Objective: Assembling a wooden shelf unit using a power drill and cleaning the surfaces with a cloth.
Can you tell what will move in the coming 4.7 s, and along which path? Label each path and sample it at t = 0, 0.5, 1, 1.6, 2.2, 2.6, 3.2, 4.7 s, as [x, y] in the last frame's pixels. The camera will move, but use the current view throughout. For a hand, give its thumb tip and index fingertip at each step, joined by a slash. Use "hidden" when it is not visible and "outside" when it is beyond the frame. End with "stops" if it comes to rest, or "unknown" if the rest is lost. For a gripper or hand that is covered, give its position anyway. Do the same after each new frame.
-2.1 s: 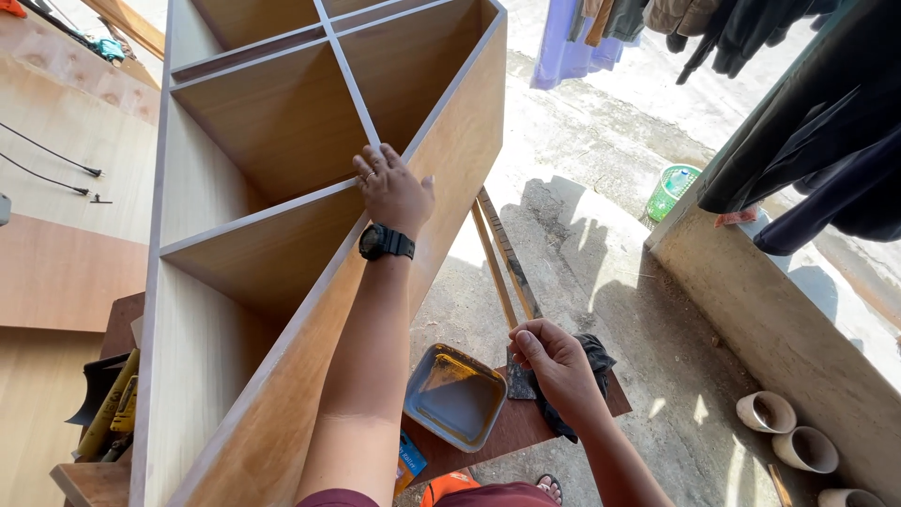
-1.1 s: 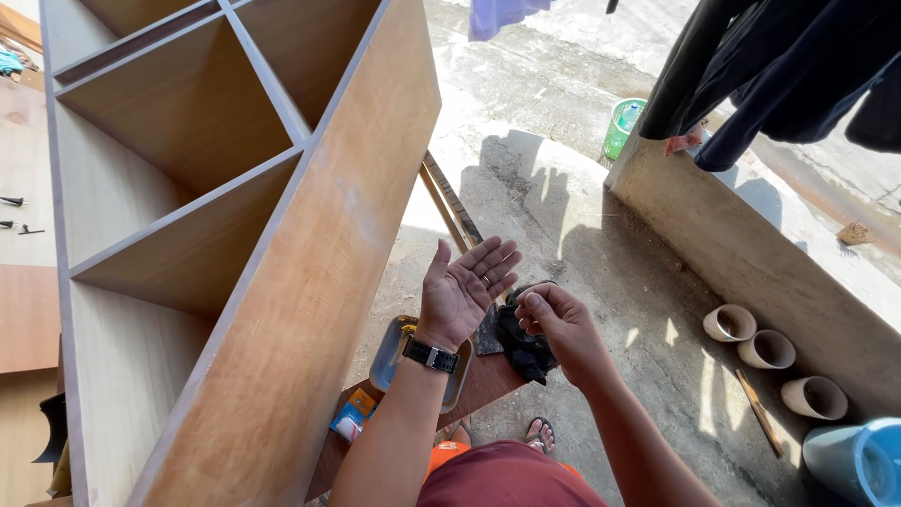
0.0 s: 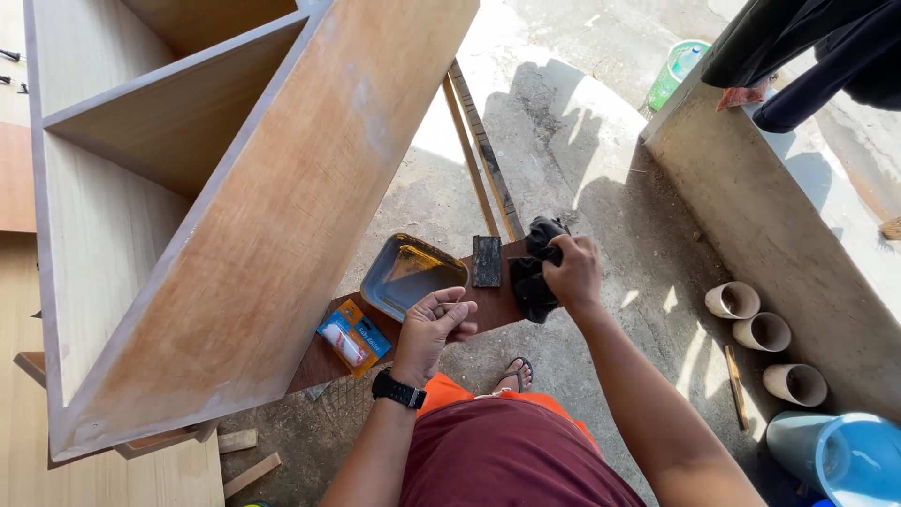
black cloth rag: [539, 269] [447, 274] [131, 338] outside outside [15, 320] [291, 26] [227, 170]
left hand: [466, 307]/[462, 293] [487, 275]/[501, 274] [259, 353]/[230, 290] [52, 395]/[18, 367] [106, 367]/[107, 347] [147, 340]/[117, 308] [268, 174]/[221, 141] [231, 251]/[200, 233]
right hand: [548, 261]/[552, 247] [491, 235]/[488, 257] [289, 264]/[275, 232] [150, 294]/[125, 307] [139, 344]/[84, 337] [170, 287]/[126, 273] [332, 43]/[294, 24] [272, 145]/[233, 129]

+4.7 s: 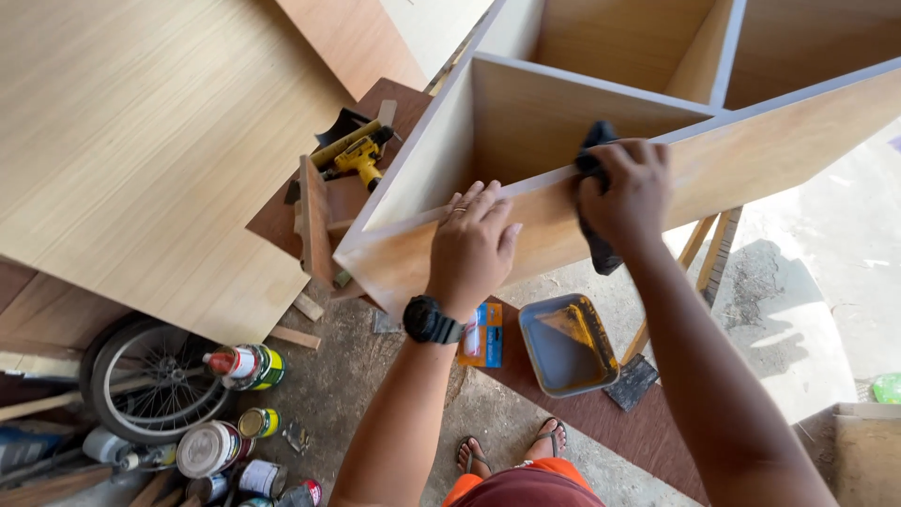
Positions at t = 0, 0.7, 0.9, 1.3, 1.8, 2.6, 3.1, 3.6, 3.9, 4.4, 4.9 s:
black cloth rag: [598, 190] [514, 235] [623, 191] [792, 135] outside [732, 130] [403, 258] [517, 244] [690, 197] [874, 187] [889, 199]
left hand: [516, 227]/[510, 199] [474, 236]/[464, 213] [594, 195]/[584, 162] [681, 148]/[674, 127] [694, 133]/[646, 137] [694, 200]/[672, 169] [450, 380]/[440, 369] [537, 346]/[528, 337] [669, 305]/[657, 299] [861, 247]/[843, 245] [895, 160]/[884, 154]
right hand: [601, 182]/[591, 153] [504, 215]/[489, 191] [619, 177]/[604, 152] [799, 110]/[789, 90] outside [710, 132]/[756, 125] [352, 304]/[341, 285] [502, 269]/[496, 243] [679, 218]/[655, 223] [876, 171]/[876, 146] [898, 185]/[863, 164]

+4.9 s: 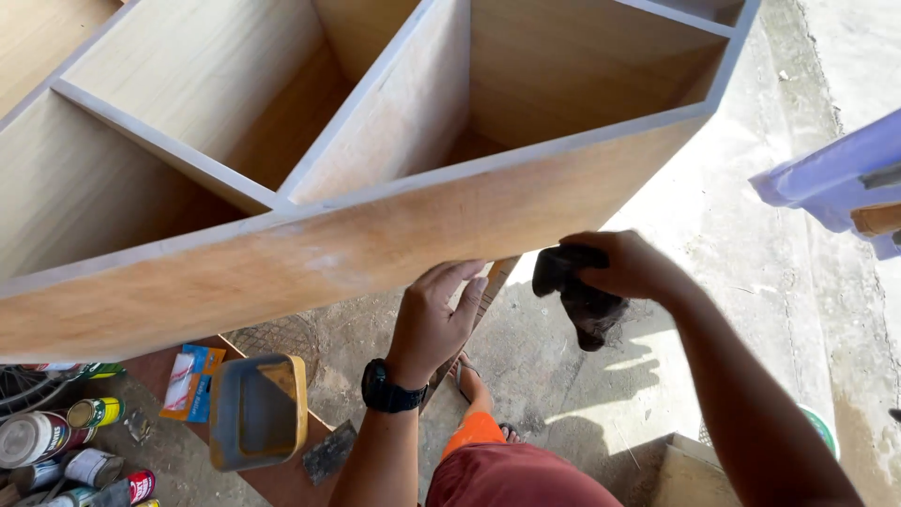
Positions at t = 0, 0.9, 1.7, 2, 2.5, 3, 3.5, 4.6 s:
black cloth rag: [580, 289] [486, 160] [411, 229] [421, 259] [440, 272] [450, 276] [600, 224] [586, 219]
left hand: [483, 279]/[487, 266] [374, 124]/[344, 101] [346, 112]/[327, 108] [343, 111]/[326, 105] [339, 113]/[320, 107] [339, 113]/[322, 110] [353, 119]/[329, 111] [353, 116]/[333, 109]
right hand: [588, 275]/[569, 242] [466, 162]/[469, 134] [403, 271]/[380, 272] [433, 276]/[412, 281] [467, 278]/[449, 286] [510, 255]/[495, 265] [598, 233]/[587, 243] [589, 236]/[584, 236]

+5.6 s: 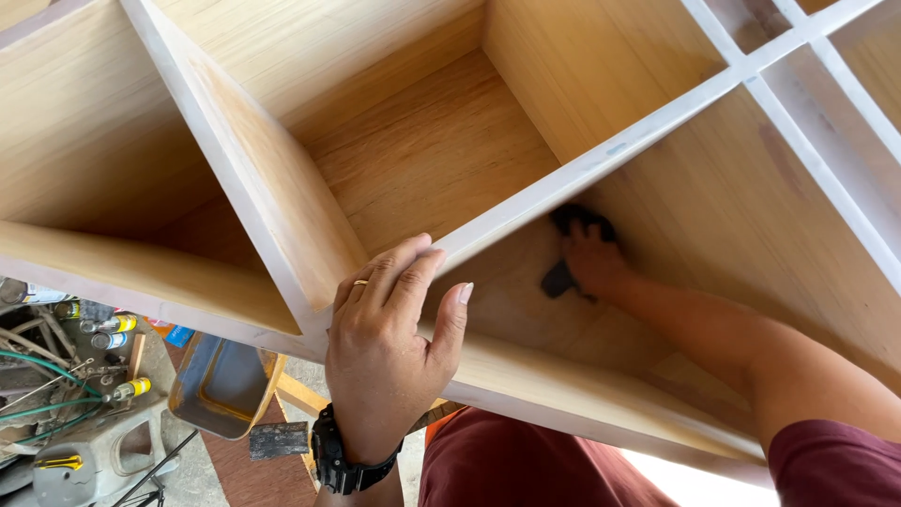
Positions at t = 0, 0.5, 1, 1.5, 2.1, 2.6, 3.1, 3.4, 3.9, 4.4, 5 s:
black cloth rag: [574, 248] [575, 328] [613, 289] outside [398, 433] [451, 398] [396, 481] [384, 498] [413, 485] [439, 374] [419, 448]
left hand: [461, 282]/[443, 253] [459, 281]/[440, 257] [453, 305]/[439, 278] [403, 506]/outside [373, 471]/[372, 454] outside outside/[358, 484] [389, 501]/[390, 469] outside outside/[389, 501] [394, 504]/[401, 488]
right hand: [587, 270]/[572, 243] [577, 322]/[565, 317] [642, 293]/[579, 247] outside [422, 417]/[417, 413] [453, 439]/[457, 427] [423, 468]/[431, 451] outside/[404, 479] [424, 490]/[436, 461] [475, 403]/[451, 387] [441, 447]/[454, 408]

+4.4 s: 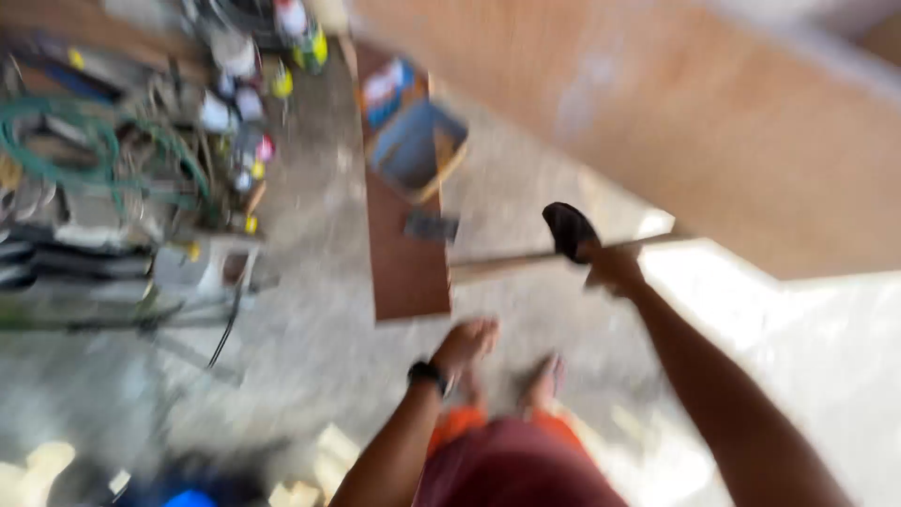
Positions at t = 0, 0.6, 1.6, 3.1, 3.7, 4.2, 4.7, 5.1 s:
black cloth rag: [570, 232] [597, 218] [545, 281] outside outside outside outside outside
left hand: [496, 316]/[498, 315] [515, 305]/[517, 303] [528, 294]/[532, 246] outside outside outside outside outside
right hand: [597, 267]/[575, 249] [626, 213]/[647, 186] [564, 293]/[563, 264] outside outside outside unknown

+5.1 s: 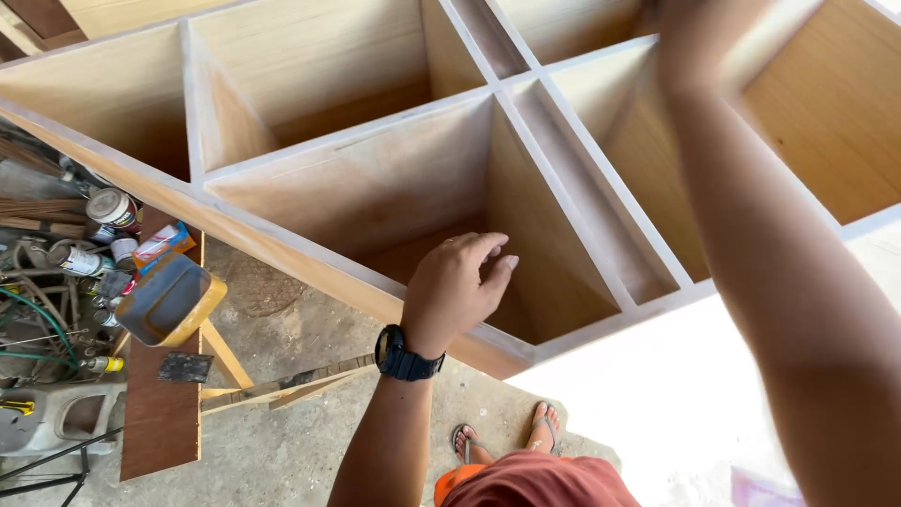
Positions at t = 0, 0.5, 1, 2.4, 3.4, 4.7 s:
black cloth rag: [613, 111] [601, 172] [696, 130] [632, 282] [540, 32] [525, 105]
left hand: [509, 259]/[505, 242] [513, 262]/[509, 241] [517, 277]/[509, 251] [517, 281]/[506, 252] [481, 237]/[459, 216] [613, 260]/[601, 235]
right hand: [599, 59]/[610, 69] [605, 154]/[611, 155] [668, 263]/[650, 272] [638, 296]/[639, 303] [538, 27]/[532, 21] [537, 131]/[546, 107]

